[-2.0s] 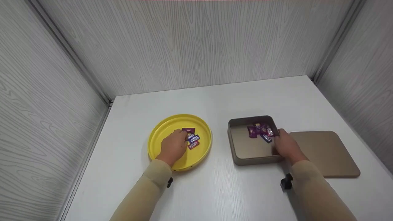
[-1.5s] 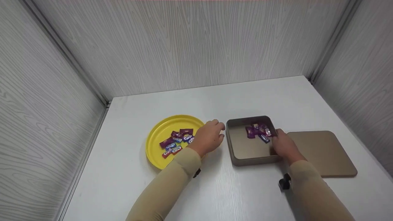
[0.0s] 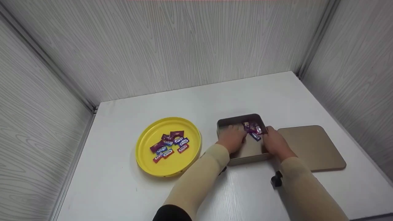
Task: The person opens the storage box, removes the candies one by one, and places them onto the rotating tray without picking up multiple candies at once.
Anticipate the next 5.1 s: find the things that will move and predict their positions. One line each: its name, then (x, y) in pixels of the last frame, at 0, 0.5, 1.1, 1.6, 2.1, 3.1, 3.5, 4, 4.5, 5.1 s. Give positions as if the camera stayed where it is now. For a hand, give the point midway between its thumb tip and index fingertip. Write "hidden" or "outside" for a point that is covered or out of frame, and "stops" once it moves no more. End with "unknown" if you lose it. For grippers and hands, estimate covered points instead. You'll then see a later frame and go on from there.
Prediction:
dark purple wrapped candy: hidden hidden (222, 137) (197, 138) hidden hidden (170, 151) stops
left hand: (241, 134) (240, 136) (219, 132) (192, 134) (174, 146) (189, 135) (220, 130) (244, 134) (255, 140) (251, 138)

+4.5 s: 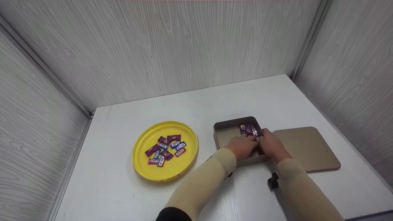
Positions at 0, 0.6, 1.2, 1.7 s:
left hand: (251, 142) (248, 140) (241, 140) (203, 139)

